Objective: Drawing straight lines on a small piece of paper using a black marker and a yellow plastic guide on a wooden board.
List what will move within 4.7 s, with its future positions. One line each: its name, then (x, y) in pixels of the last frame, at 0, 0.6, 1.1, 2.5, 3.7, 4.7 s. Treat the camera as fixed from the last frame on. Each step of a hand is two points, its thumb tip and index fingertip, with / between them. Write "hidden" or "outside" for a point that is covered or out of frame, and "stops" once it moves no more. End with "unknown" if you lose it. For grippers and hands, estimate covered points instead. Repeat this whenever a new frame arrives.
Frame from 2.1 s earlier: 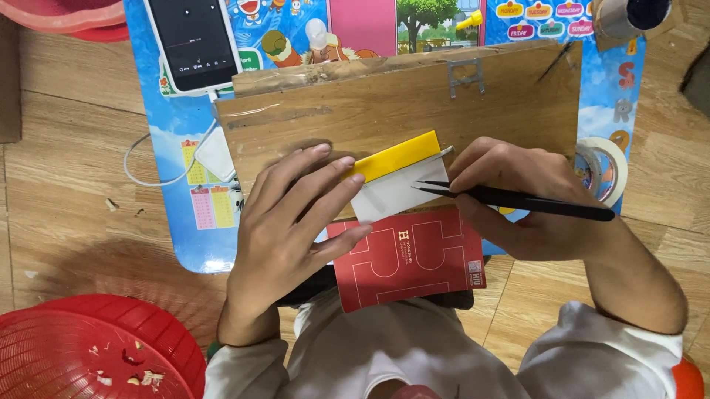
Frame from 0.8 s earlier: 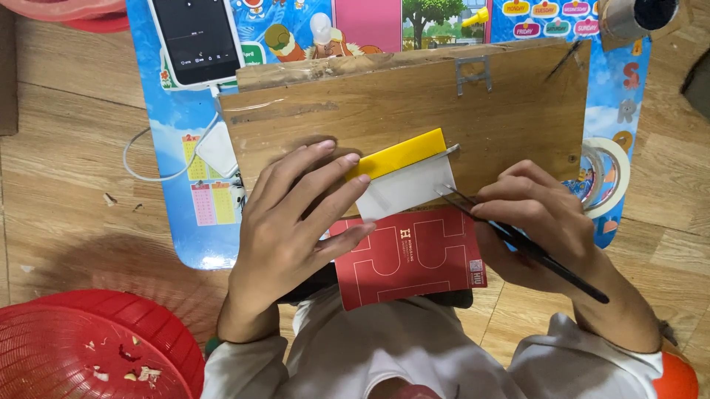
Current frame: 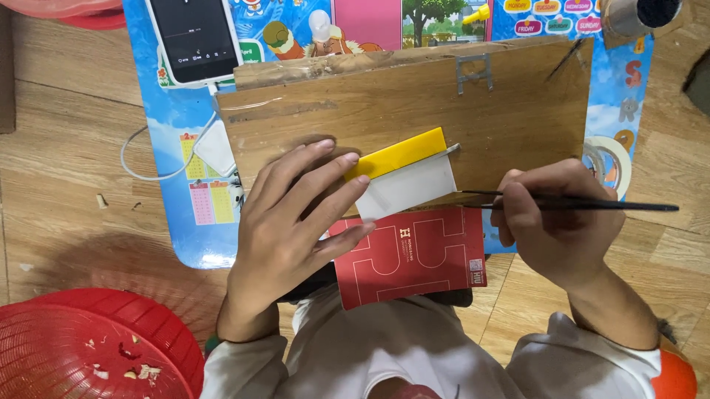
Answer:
black tweezers: (570, 203) (563, 197) (561, 202) (517, 238) (562, 227) (490, 283)
left hand: (374, 218)/(363, 182) (375, 217)/(364, 181) (376, 217)/(363, 183) (404, 200)/(415, 203) (419, 205)/(414, 216) (404, 218)/(409, 217)
right hand: (514, 185)/(516, 193) (507, 191)/(513, 191) (507, 195)/(512, 190) (461, 229)/(463, 212) (523, 215)/(517, 210) (449, 264)/(469, 256)

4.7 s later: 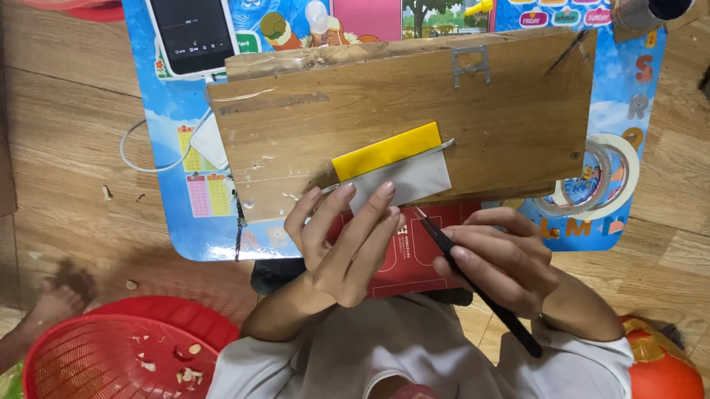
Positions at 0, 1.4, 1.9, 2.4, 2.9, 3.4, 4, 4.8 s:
black tweezers: (479, 284) (455, 277) (462, 275) (456, 279) (508, 238) (489, 242) (486, 243) (499, 235)
left hand: (392, 215)/(398, 214) (390, 216)/(398, 210) (389, 215)/(387, 211) (395, 201)/(398, 206) (386, 217)/(388, 216) (381, 216)/(385, 218) (386, 214)/(386, 221) (371, 222)/(375, 228)
right hand: (440, 263)/(459, 256) (426, 260)/(438, 257) (429, 252)/(444, 253) (426, 263)/(439, 258) (483, 237)/(476, 221) (466, 230)/(467, 227) (461, 226)/(447, 235) (469, 204)/(438, 232)

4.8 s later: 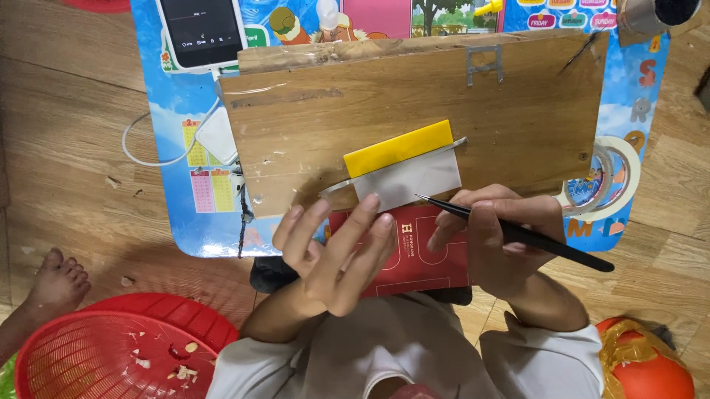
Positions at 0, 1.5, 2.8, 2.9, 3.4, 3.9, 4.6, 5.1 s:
black tweezers: (514, 232) (479, 279) (643, 37) (645, 39) (646, 40) (651, 57) (642, 55) (512, 158)
left hand: (384, 218)/(389, 223) (354, 221)/(353, 216) (381, 204)/(369, 159) (381, 203)/(369, 159) (380, 203)/(370, 159) (379, 205)/(368, 162) (378, 206)/(369, 161) (371, 199)/(359, 149)
right hand: (485, 201)/(450, 229) (430, 257)/(443, 252) (556, 40)/(573, 62) (559, 41)/(580, 64) (559, 37)/(573, 59) (563, 48)/(588, 72) (560, 41)/(578, 65) (440, 165)/(455, 175)

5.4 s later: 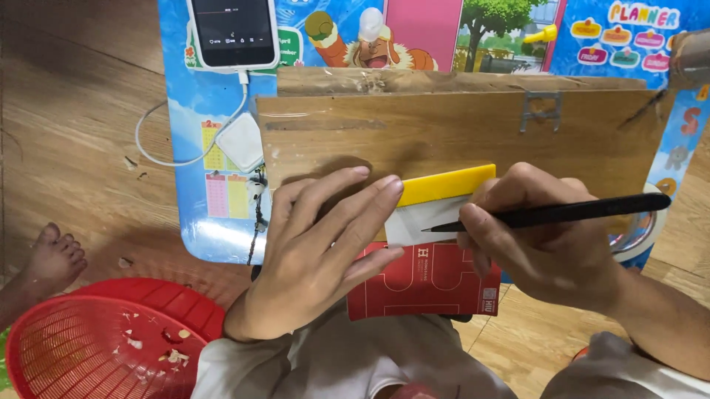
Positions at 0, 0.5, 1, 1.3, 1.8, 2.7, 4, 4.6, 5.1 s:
black tweezers: (546, 215) (540, 208) (541, 211) (539, 213) (536, 214) (577, 211) (672, 146) (619, 204) (544, 210)
right hand: (468, 212)/(495, 228) (462, 204)/(486, 221) (463, 205)/(490, 225) (461, 206)/(482, 223) (459, 207)/(481, 226) (524, 200)/(538, 201) (630, 117)/(651, 136) (577, 178)/(619, 188) (460, 202)/(490, 220)

